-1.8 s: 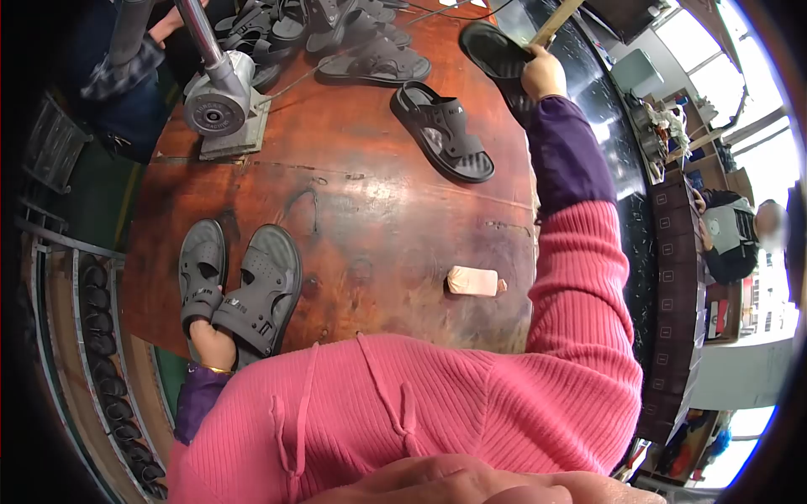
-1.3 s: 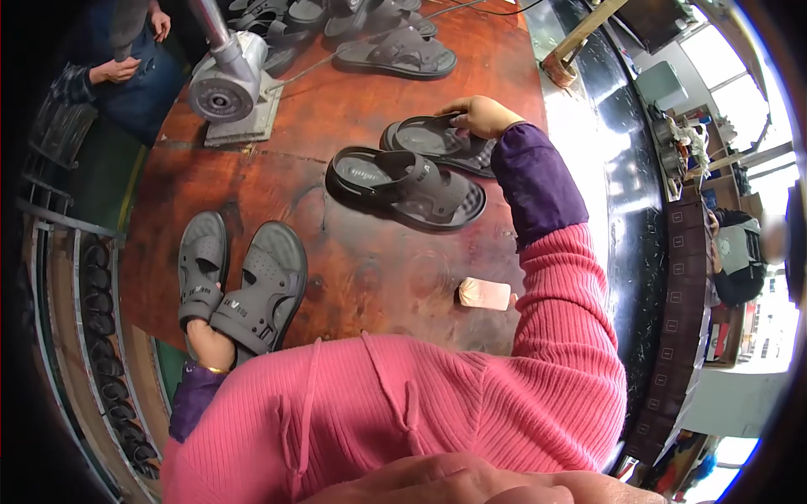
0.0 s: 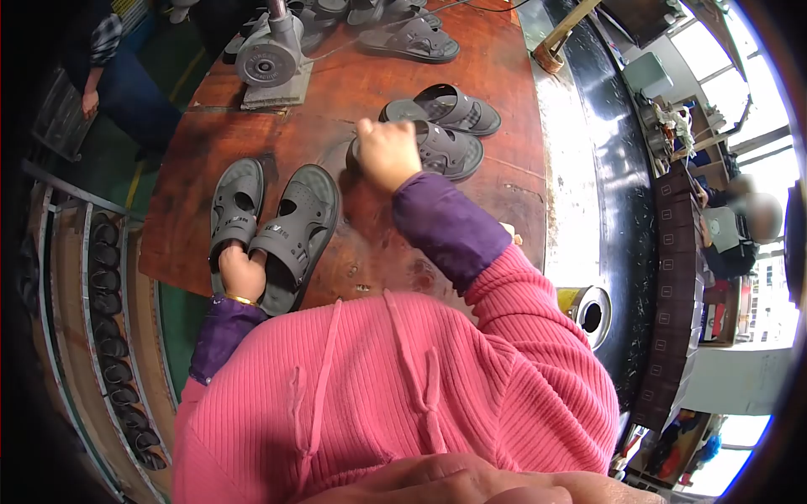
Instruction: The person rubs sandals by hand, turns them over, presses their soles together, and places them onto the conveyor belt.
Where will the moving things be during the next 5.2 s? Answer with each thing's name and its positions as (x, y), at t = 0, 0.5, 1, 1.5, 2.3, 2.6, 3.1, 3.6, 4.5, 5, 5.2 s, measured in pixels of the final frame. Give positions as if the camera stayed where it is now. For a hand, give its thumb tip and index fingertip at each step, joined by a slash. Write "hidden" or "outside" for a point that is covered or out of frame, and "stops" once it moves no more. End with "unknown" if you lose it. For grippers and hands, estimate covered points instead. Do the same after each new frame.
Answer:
dark grey sandal: (444, 115) (440, 119) (451, 137) (585, 147) (623, 156) stops
dark grey sandal: (426, 152) (403, 166) (459, 189) (575, 189) (620, 171) stops
grey sandal with white lettering: (236, 214) (235, 219) (233, 220) (236, 211) (250, 189) (255, 217) (250, 247) (251, 276) (642, 208) (621, 212) (621, 212)
grey sandal with white lettering: (295, 233) (290, 243) (292, 239) (309, 233) (323, 231) (298, 296) (247, 344) (243, 397) (638, 248) (637, 257) (637, 257)
dark sandal with heel strap: hidden hidden hidden hidden hidden hidden (464, 139) (464, 139) (464, 139) (478, 149) (473, 151)
dark sandal with heel strap: hidden hidden hidden hidden hidden hidden hidden hidden (367, 205) (379, 204) (398, 204)
left hand: (255, 245)/(251, 221) (256, 253)/(250, 229) (255, 251)/(248, 226) (249, 249)/(244, 226) (261, 222)/(253, 213) (289, 231)/(273, 230) (260, 290)/(234, 266) (230, 299)/(252, 271) (290, 260)/(297, 248) (346, 256)/(337, 228) (354, 216)/(335, 199)
right hand: (366, 141)/(367, 137) (414, 128)/(420, 123) (476, 153)/(479, 153) (611, 164)/(611, 166) (487, 200)/(480, 186) (357, 321)/(343, 300) (265, 278)/(297, 249) (316, 277)/(309, 261) (643, 228)/(643, 235) (495, 169)/(503, 135) (418, 172)/(438, 126)

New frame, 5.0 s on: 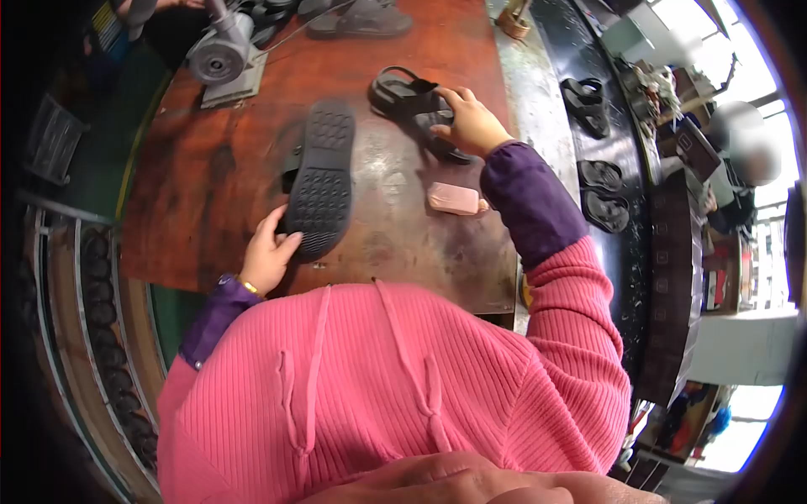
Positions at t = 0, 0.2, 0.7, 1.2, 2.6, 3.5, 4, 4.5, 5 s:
grey sandal with white lettering: (600, 176) (600, 176) (600, 176) (600, 176) (412, 92) (404, 117) (548, 105) (607, 143) (600, 134)
grey sandal with white lettering: (605, 210) (605, 210) (605, 210) (604, 191) (521, 92) (485, 133) (578, 154) (616, 176) (596, 164)
dark sandal with heel strap: (322, 180) (338, 176) (346, 164) (364, 168) (364, 168) (364, 168) (364, 168) (364, 168) (374, 140)
left hand: (294, 236)/(284, 209) (293, 194)/(279, 181) (296, 175)/(307, 153) (356, 143)/(378, 92) (433, 133)/(399, 72) (398, 163)/(354, 82) (373, 146)/(389, 108) (311, 113)/(327, 93) (326, 142)/(326, 125)
right hand: (434, 128)/(440, 93) (350, 140)/(367, 94) (363, 135)/(360, 116) (584, 176)/(591, 186) (488, 119)/(470, 110) (446, 149)/(431, 143) (585, 122)/(580, 129) (625, 166)/(624, 169) (511, 102)/(512, 90)

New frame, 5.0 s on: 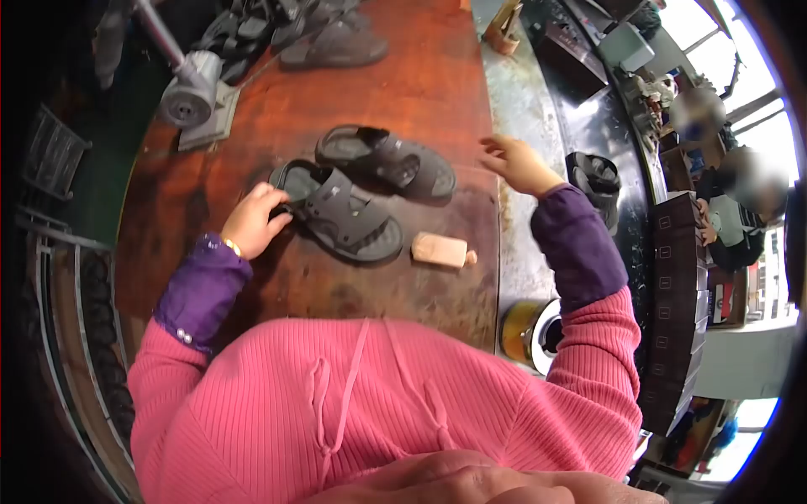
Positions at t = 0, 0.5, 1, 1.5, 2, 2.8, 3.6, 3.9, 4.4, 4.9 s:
dark sandal with heel strap: (386, 161) (325, 202) (261, 264) (275, 277) (260, 331) (260, 331) (270, 293) (279, 278) (272, 288) (274, 278)
dark sandal with heel strap: (337, 212) (313, 256) (290, 298) (305, 303) (305, 314) stops
left hand: (286, 219)/(285, 202) (287, 268)/(287, 230) (259, 313)/(237, 254) (259, 288)/(263, 274) (222, 337)/(197, 308) (237, 292)/(211, 256) (256, 276)/(250, 266) (257, 261)/(267, 256) stops
right hand: (482, 158)/(484, 142) (365, 216)/(354, 192) (293, 260)/(289, 233) (343, 341)/(350, 308) (362, 348)/(366, 320) (367, 341)/(369, 318) (368, 346)/(364, 325) (368, 343)/(366, 324) stops

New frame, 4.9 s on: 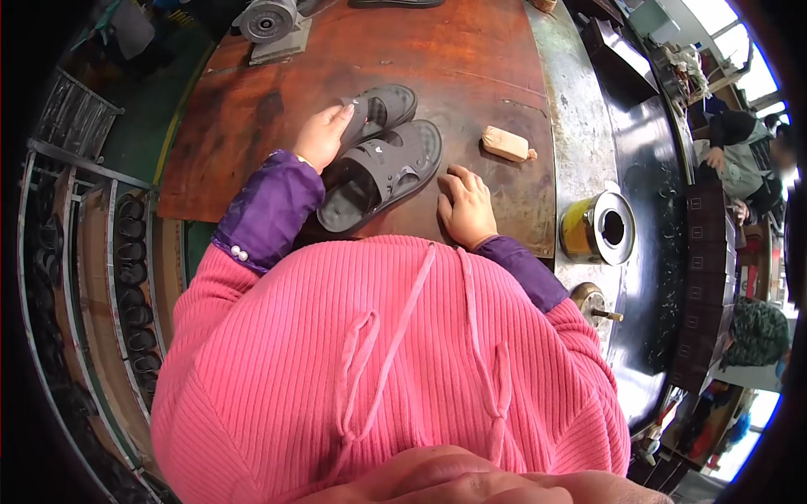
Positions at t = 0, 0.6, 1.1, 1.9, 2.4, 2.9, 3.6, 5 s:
dark sandal with heel strap: (369, 117) (355, 122) (328, 131) (281, 150) (174, 194) (297, 122) (343, 155) (613, 88)
dark sandal with heel strap: (380, 174) (377, 178) (363, 190) (294, 162) (236, 140) (333, 157) (401, 154) (614, 123)
left hand: (351, 110)/(359, 115) (353, 167)/(366, 139) (358, 162)/(351, 147) (297, 128)/(316, 120) (192, 198)/(194, 188) (283, 158)/(285, 150) (311, 174)/(320, 166) (333, 175)/(326, 147)
right hand: (443, 198)/(445, 177) (380, 195)/(391, 151) (392, 157)/(393, 140) (456, 195)/(457, 189) (444, 194)/(444, 186) (437, 196)/(438, 186) (352, 175)/(377, 181) (607, 105)/(614, 100)

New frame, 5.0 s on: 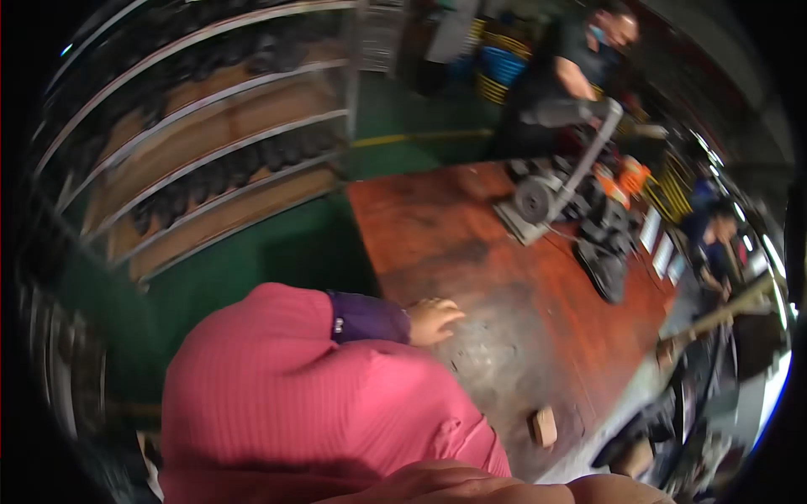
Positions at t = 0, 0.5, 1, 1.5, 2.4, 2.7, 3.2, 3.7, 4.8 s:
dark sandal with heel strap: (641, 425) (647, 418) (653, 412) (653, 412) hidden hidden hidden hidden hidden
dark sandal with heel strap: (620, 447) (632, 437) (643, 426) (643, 426) hidden hidden hidden hidden hidden
left hand: (446, 335)/(461, 315) (433, 333)/(446, 312) (435, 326)/(443, 312) (433, 335)/(443, 325) (433, 346)/(443, 337) (436, 341)/(445, 334) (429, 331)/(437, 323) (433, 339)/(443, 331) (430, 338)/(439, 329)
right hand: (627, 433)/(635, 431) (631, 379)/(636, 380) (537, 366)/(560, 353) (472, 431)/(496, 422) (467, 439)/(491, 432) (470, 436)/(494, 427) (472, 424)/(495, 413) (473, 433)/(495, 425) (468, 397)/(486, 385)

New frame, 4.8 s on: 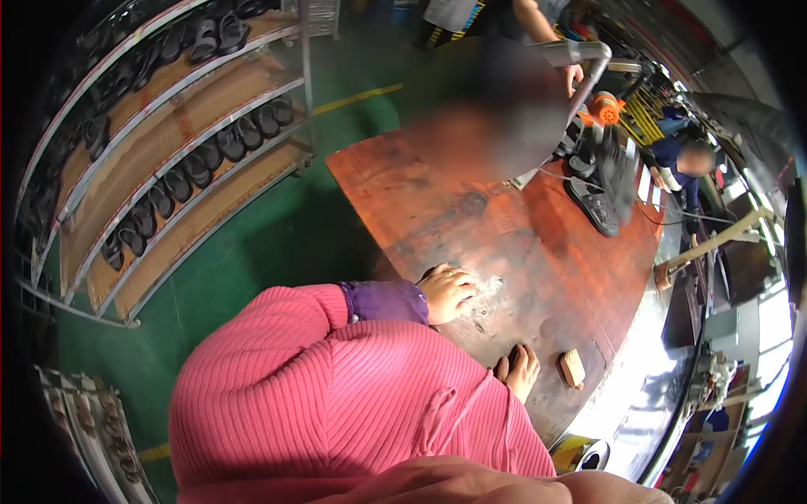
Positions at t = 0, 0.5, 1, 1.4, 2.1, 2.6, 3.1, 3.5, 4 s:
dark sandal with heel strap: hidden (572, 291) (564, 300) (563, 302) (512, 313) (506, 340) (513, 355) (512, 346) (504, 342)
dark sandal with heel strap: hidden hidden (603, 276) (603, 268) (544, 268) (492, 299) (506, 319) (517, 306) (523, 300)
left hand: (465, 304)/(472, 294) (468, 300)/(476, 291) (466, 304)/(477, 294) (466, 304)/(477, 294) (471, 287)/(483, 266) (437, 308)/(450, 269) (465, 319)/(468, 315) (511, 311)/(510, 305) (522, 320)/(525, 310)
right hand: (505, 361)/(521, 347) (523, 346)/(536, 335) (566, 318)/(587, 312) (591, 301)/(600, 289) (539, 314)/(537, 304) (529, 349)/(550, 334) (497, 377)/(517, 363) (486, 356)/(491, 348) (517, 336)/(529, 321)

